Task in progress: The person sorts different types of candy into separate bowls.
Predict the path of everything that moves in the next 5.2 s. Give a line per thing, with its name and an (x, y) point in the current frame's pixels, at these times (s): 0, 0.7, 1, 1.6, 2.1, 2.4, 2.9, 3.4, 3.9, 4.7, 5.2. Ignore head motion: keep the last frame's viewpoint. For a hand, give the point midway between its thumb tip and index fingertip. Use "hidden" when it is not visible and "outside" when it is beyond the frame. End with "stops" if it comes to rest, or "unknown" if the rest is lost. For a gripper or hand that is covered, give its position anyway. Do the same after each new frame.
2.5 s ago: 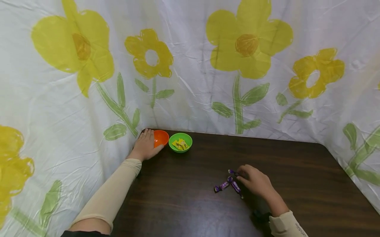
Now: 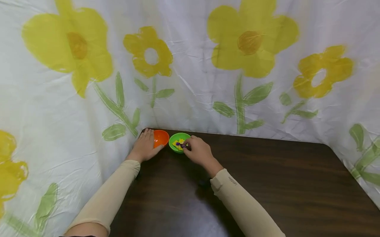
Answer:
purple wrapped candy: (182, 145) (169, 138) (167, 138) (163, 140) (159, 144) stops
right hand: (182, 148) (169, 139) (165, 139) (161, 139) (166, 139) (174, 144) (194, 164) (219, 179) (233, 188) (236, 193) (237, 189)

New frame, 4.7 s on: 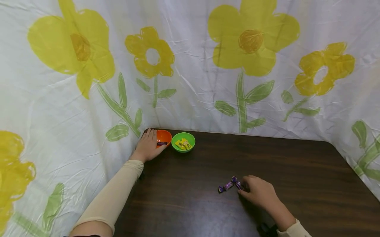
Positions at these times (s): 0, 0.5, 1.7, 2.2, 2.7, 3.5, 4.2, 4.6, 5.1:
purple wrapped candy: (239, 185) (240, 182) (228, 160) (209, 151) (189, 141) (168, 133) (159, 142) stops
right hand: (238, 191) (240, 188) (227, 164) (208, 154) (188, 145) (166, 135) (169, 135) (179, 139) (193, 149)

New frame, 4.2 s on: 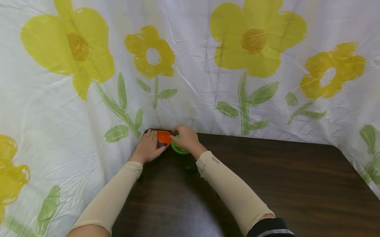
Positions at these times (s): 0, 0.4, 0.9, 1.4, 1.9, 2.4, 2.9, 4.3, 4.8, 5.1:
purple wrapped candy: (226, 193) (226, 193) (226, 193) (226, 193) (226, 193) (229, 192) (228, 192) (202, 159) (191, 147) (184, 143)
right hand: (169, 136) (179, 141) (193, 151) (206, 169) (218, 185) (224, 193) (227, 192) (201, 162) (189, 150) (182, 146)

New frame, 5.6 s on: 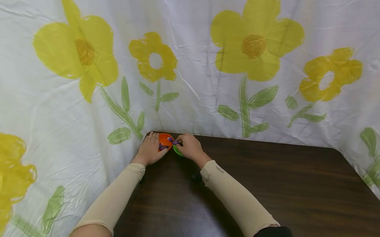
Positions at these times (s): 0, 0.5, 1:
purple wrapped candy: (176, 142) (171, 137) (165, 144)
right hand: (174, 144) (170, 140) (168, 136)

